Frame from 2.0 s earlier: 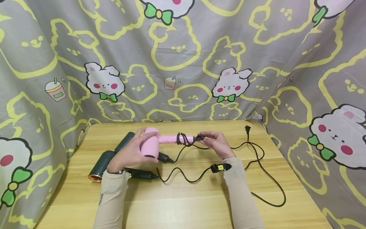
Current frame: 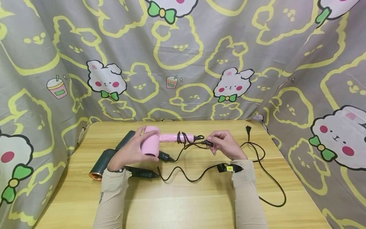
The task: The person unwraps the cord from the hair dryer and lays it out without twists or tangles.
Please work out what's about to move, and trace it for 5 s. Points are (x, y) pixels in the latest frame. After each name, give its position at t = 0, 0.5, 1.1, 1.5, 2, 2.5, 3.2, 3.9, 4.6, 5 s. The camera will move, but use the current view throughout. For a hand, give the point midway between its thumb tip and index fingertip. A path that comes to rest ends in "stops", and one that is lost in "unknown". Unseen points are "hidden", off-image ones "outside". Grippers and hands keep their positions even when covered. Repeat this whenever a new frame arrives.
right hand: (207, 141) (204, 149) (203, 154) (201, 155) (202, 149) (205, 143) (212, 132) (214, 126) (207, 129) (201, 138)

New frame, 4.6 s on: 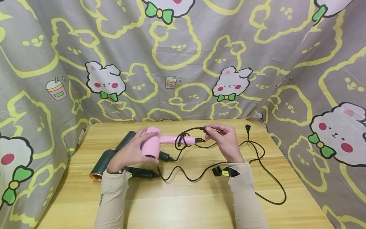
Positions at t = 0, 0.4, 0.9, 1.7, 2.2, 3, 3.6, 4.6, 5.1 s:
black power cord with plug: (183, 137) (182, 141) (182, 144) (182, 144) (185, 141) (187, 135) (187, 135) (186, 142) (186, 146)
right hand: (206, 128) (200, 137) (196, 153) (199, 154) (203, 147) (210, 134) (214, 128) (213, 129) (208, 131)

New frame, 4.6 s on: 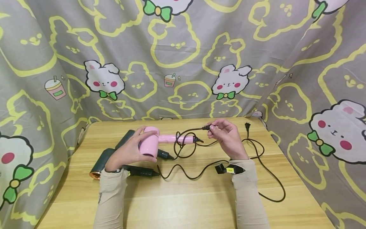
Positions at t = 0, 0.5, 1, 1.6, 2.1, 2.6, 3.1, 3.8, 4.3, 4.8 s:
black power cord with plug: (185, 141) (185, 145) (182, 145) (185, 146) (188, 142) (191, 139) (189, 135) (188, 129) (183, 127) (174, 133)
right hand: (212, 127) (207, 130) (199, 139) (198, 146) (202, 143) (208, 143) (209, 135) (212, 125) stops

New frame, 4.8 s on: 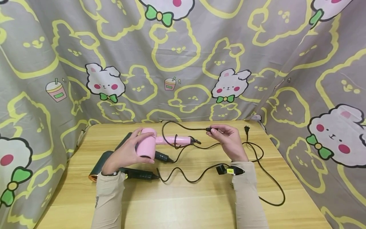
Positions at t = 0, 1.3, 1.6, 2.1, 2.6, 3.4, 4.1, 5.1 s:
black power cord with plug: (174, 136) (185, 155) (190, 155) (193, 149) (193, 139) (193, 134) (190, 132) (188, 131)
right hand: (212, 130) (210, 137) (209, 138) (211, 135) (213, 131) (212, 130) (212, 125) (214, 132)

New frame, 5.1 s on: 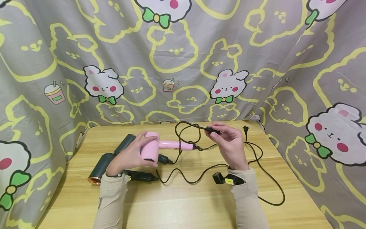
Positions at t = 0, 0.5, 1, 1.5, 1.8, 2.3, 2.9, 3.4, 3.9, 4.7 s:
pink hair dryer: (156, 146) (154, 145) (153, 142) (152, 139) (151, 139) (151, 138) (154, 140) (157, 144) (154, 142) (148, 139)
black power cord with plug: (186, 132) (185, 141) (191, 163) (199, 165) (198, 160) (191, 157) (192, 156) (200, 138) (200, 130) (204, 124)
left hand: (158, 153) (155, 152) (154, 150) (153, 147) (151, 146) (150, 146) (153, 149) (157, 153) (153, 150) (147, 147)
right hand: (212, 132) (217, 143) (220, 146) (211, 140) (205, 139) (202, 143) (203, 140) (208, 132) (217, 125) (223, 121)

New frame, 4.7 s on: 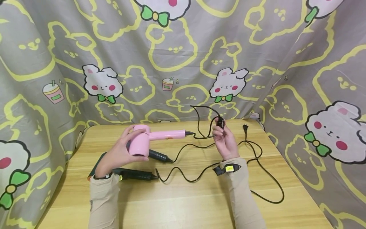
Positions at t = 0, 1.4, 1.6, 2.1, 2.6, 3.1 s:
pink hair dryer: (147, 138) (114, 156) (111, 164) (116, 186) (119, 191) (119, 190)
black power cord with plug: (203, 123) (222, 162) (220, 165) (219, 189) (221, 195) (219, 190)
left hand: (146, 146) (111, 166) (108, 175) (112, 197) (116, 200) (116, 199)
right hand: (223, 120) (282, 130) (276, 133) (266, 128) (255, 128) (248, 127)

